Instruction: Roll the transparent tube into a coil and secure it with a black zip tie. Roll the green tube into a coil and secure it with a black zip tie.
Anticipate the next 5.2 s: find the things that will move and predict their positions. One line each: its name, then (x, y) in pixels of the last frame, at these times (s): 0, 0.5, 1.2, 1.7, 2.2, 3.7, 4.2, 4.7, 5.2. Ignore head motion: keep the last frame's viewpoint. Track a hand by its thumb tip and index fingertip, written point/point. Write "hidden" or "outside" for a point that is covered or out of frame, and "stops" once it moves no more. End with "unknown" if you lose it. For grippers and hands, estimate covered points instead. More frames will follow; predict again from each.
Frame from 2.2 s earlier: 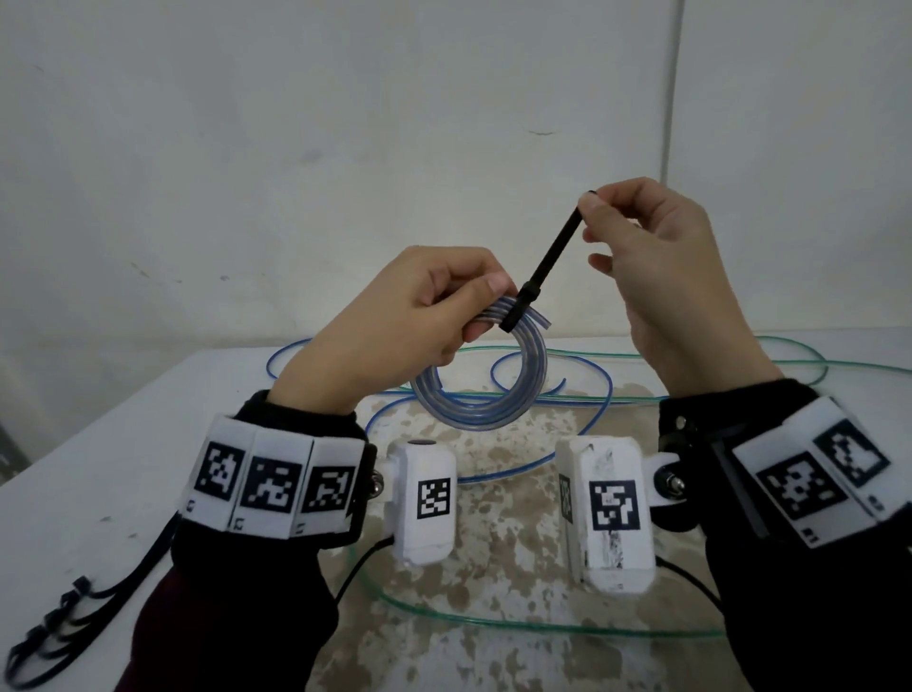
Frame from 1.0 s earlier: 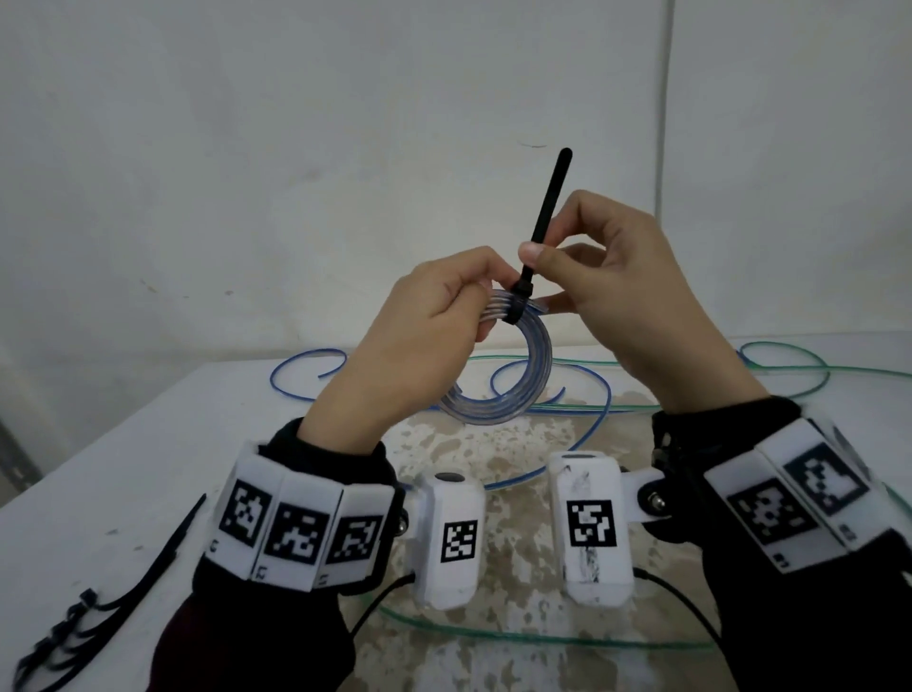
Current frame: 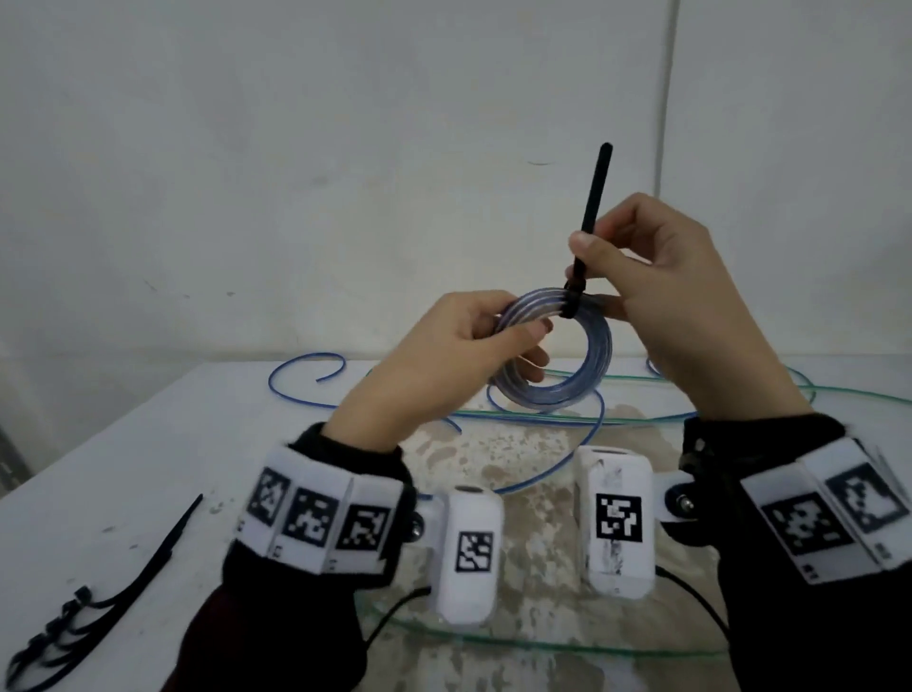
transparent tube coil: (550, 350) (497, 307) (495, 366) (481, 379) (492, 368) outside outside stops
black zip tie: (586, 235) (508, 228) (522, 286) (506, 264) (527, 257) outside stops
green tube: (527, 646) (527, 646) (527, 646) (527, 646) (527, 646) (527, 646) (790, 642) (753, 675) (636, 563)
left hand: (534, 330)/(546, 333) (472, 293)/(493, 287) (497, 303)/(511, 332) (489, 306)/(503, 321) (520, 298)/(532, 316) (659, 446)/(679, 453) (659, 449)/(681, 455) (673, 415)/(685, 421) (542, 246)/(567, 253)
right hand: (572, 235)/(592, 248) (519, 299)/(513, 307) (517, 281)/(514, 300) (492, 286)/(508, 294) (514, 266)/(527, 283) outside (771, 465)/(811, 474) (739, 401)/(755, 407) (627, 251)/(595, 268)

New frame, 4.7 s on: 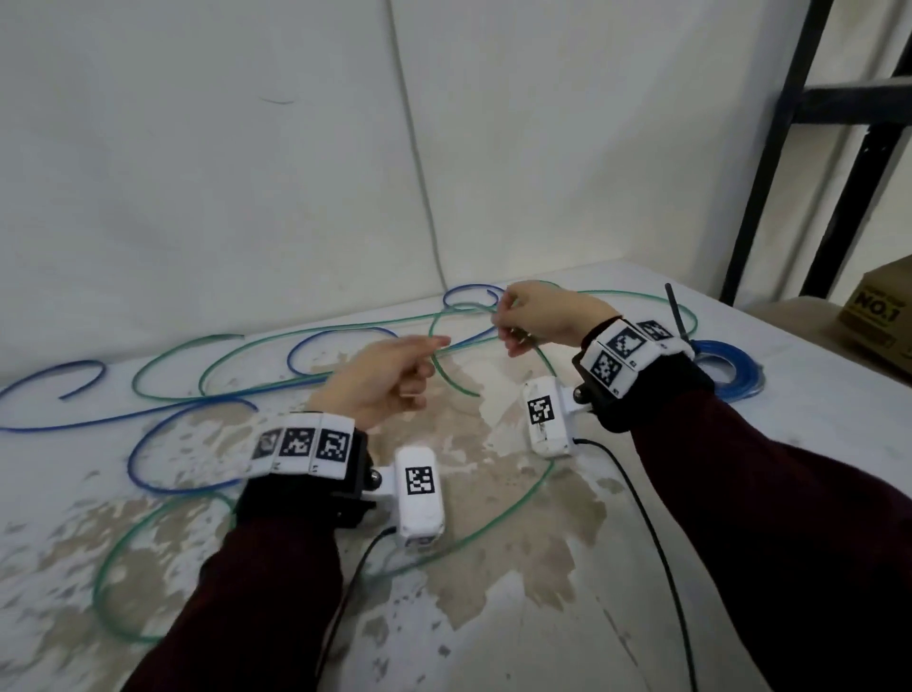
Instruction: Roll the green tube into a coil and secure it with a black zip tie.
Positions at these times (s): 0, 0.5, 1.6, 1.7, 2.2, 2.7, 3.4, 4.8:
green tube: (477, 532) (394, 478) (417, 500) (427, 497) (403, 352) (352, 271) (336, 254) (323, 261)
left hand: (438, 340)/(448, 343) (239, 188)/(267, 193) (239, 185)/(237, 230) (234, 179)/(236, 228) (195, 169)/(215, 224) (269, 220)/(289, 268) (298, 223)/(320, 236) (290, 210)/(297, 254)
right hand: (493, 316)/(501, 319) (337, 186)/(310, 208) (336, 223)/(302, 254) (317, 234)/(278, 258) (297, 243)/(257, 257) (332, 210)/(347, 248) (338, 199)/(340, 233) (313, 199)/(318, 245)

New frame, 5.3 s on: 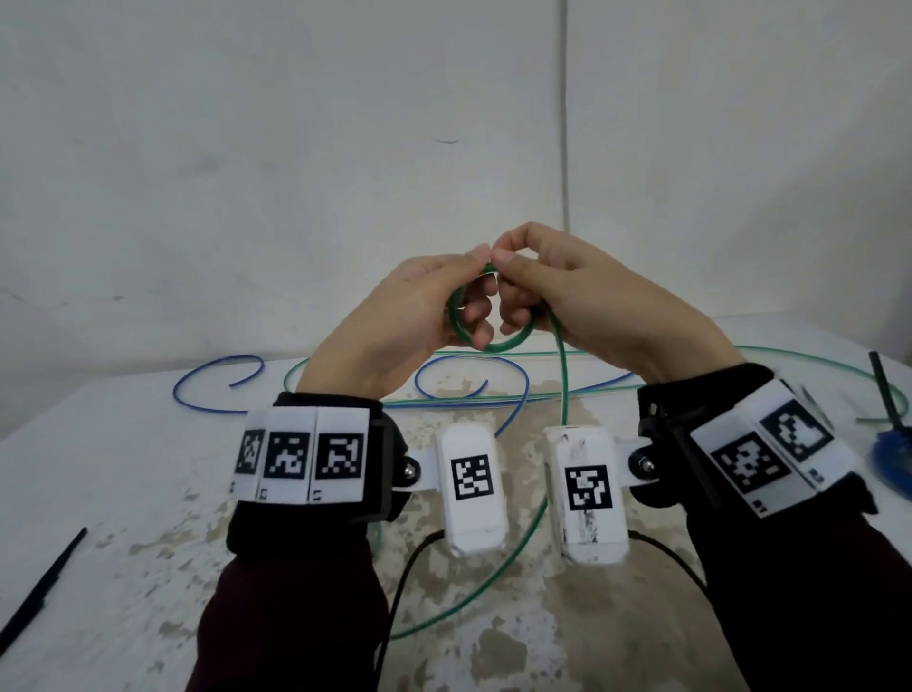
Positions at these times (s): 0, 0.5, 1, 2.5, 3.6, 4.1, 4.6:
green tube: (493, 307) (481, 271) (481, 297) (498, 303) (469, 242) (442, 230) (463, 232)
left hand: (480, 247)/(488, 295) (460, 221)/(466, 262) (483, 245)/(481, 285) (489, 244)/(488, 295) (426, 185)/(438, 232) (403, 170)/(412, 222) (422, 168)/(439, 224)
right hand: (491, 251)/(491, 264) (499, 230)/(495, 267) (492, 233)/(504, 286) (494, 233)/(502, 285) (490, 275)/(480, 263) (513, 198)/(475, 245) (514, 247)/(469, 269)

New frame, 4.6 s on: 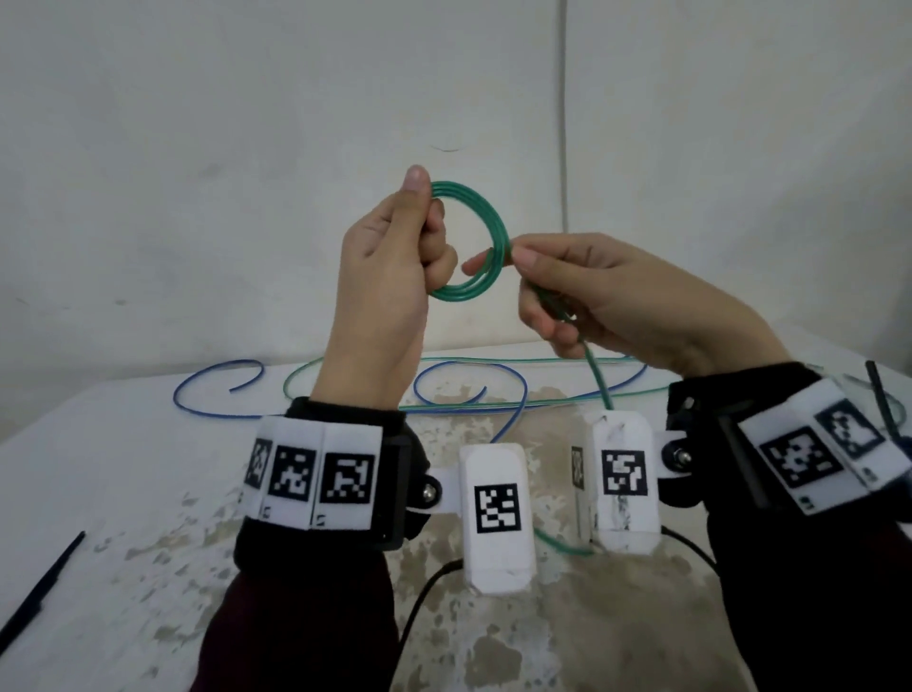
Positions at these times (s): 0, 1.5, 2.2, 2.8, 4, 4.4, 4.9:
green tube: (459, 241) (482, 254) (497, 269) (500, 307) (498, 288) (490, 289) (483, 262)
left hand: (419, 179)/(435, 233) (446, 201)/(465, 245) (465, 216)/(479, 266) (491, 243)/(490, 301) (468, 232)/(478, 274) (468, 233)/(474, 280) (456, 213)/(472, 256)
right hand: (510, 256)/(465, 277) (513, 219)/(517, 264) (521, 210)/(524, 261) (504, 234)/(507, 287) (513, 234)/(497, 275) (510, 241)/(494, 276) (522, 214)/(503, 254)

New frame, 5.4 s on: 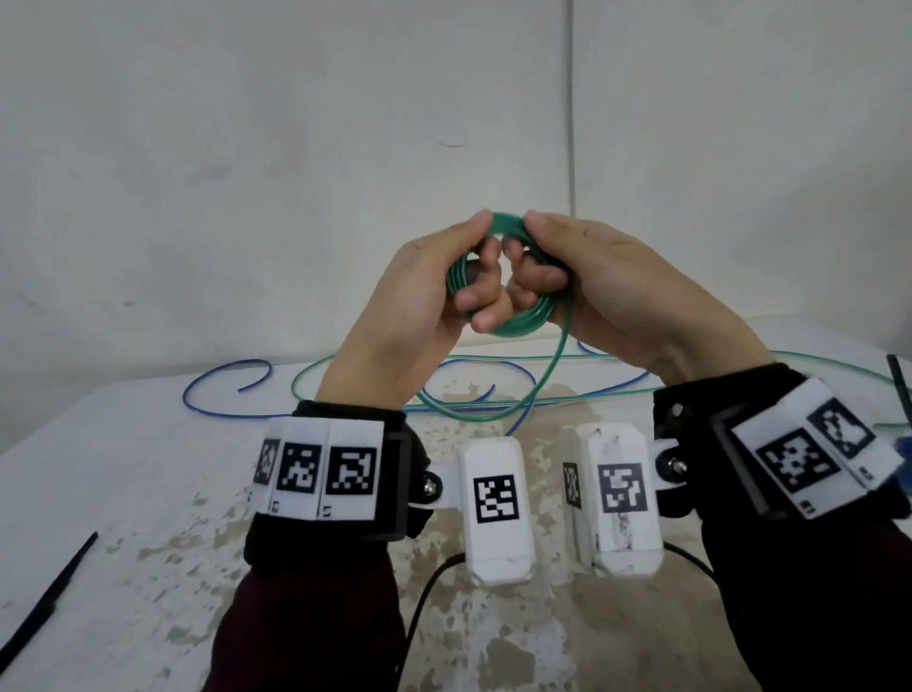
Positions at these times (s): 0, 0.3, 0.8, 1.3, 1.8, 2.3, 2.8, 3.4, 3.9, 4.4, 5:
green tube: (503, 274) (472, 252) (497, 298) (508, 282) (472, 235) (504, 294) (473, 242) (456, 261) (277, 419) (93, 572) (164, 455)
black zip tie: hidden hidden hidden hidden hidden hidden hidden hidden hidden (27, 589) (164, 437)
left hand: (482, 217)/(487, 267) (440, 196)/(454, 246) (473, 231)/(474, 283) (484, 220)/(475, 279) (428, 174)/(446, 232) (484, 247)/(491, 286) (430, 194)/(448, 237) (423, 184)/(435, 243) (170, 407)/(179, 437) outside (128, 437)/(126, 458)
right hand: (526, 214)/(510, 256) (518, 225)/(482, 248) (509, 233)/(498, 256) (528, 215)/(514, 255) (522, 215)/(475, 236) (511, 231)/(503, 263) (512, 214)/(491, 248) (500, 221)/(466, 264) (300, 349)/(290, 403) (116, 483)/(101, 550) (178, 372)/(167, 440)

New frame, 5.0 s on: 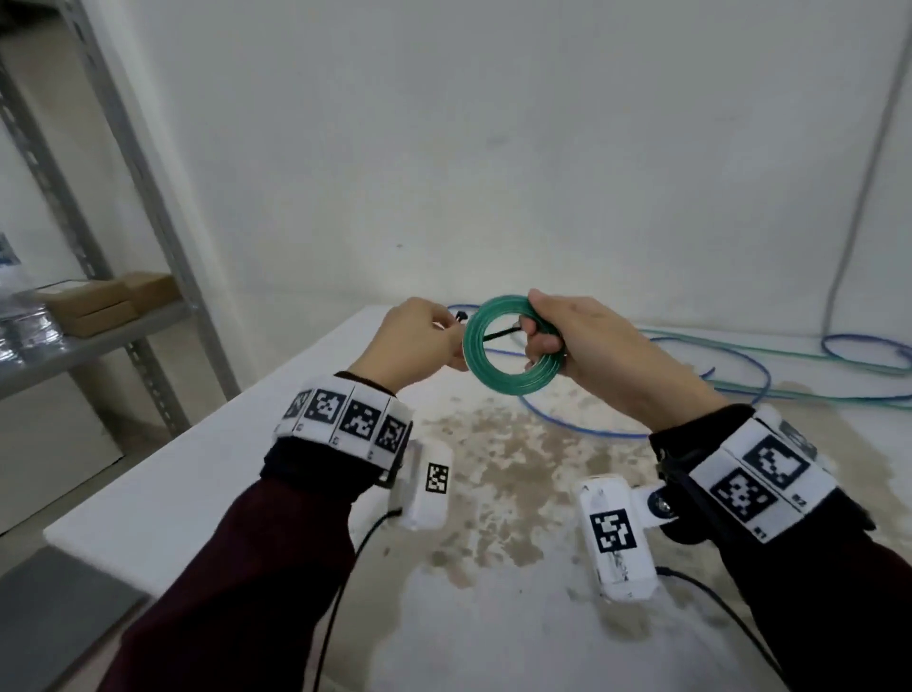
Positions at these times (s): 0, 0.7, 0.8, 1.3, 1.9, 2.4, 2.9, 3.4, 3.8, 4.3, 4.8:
green tube: (513, 344) (705, 289) (703, 285) (678, 282) (666, 276) (676, 282) (679, 288) (718, 314) (691, 309) (729, 316) (717, 310)
black zip tie: (489, 337) (705, 268) (715, 274) (681, 260) (697, 257) (713, 263) (727, 242) (782, 235) (749, 227) (790, 217) (779, 205)
left hand: (466, 332)/(467, 345) (669, 229)/(678, 210) (682, 231)/(698, 231) (681, 220)/(680, 240) (668, 207)/(690, 203) (681, 211)/(705, 195) (704, 226)/(736, 225) (750, 250)/(757, 273) (718, 237)/(733, 263) (751, 243)/(757, 276) (759, 226)/(762, 265)
right hand: (528, 289)/(522, 334) (719, 232)/(726, 282) (720, 227)/(730, 278) (702, 243)/(696, 223) (704, 216)/(715, 262) (704, 236)/(747, 263) (725, 204)/(728, 231) (808, 185)/(836, 189) (744, 217)/(753, 228) (790, 190)/(794, 207) (752, 218)/(766, 214)

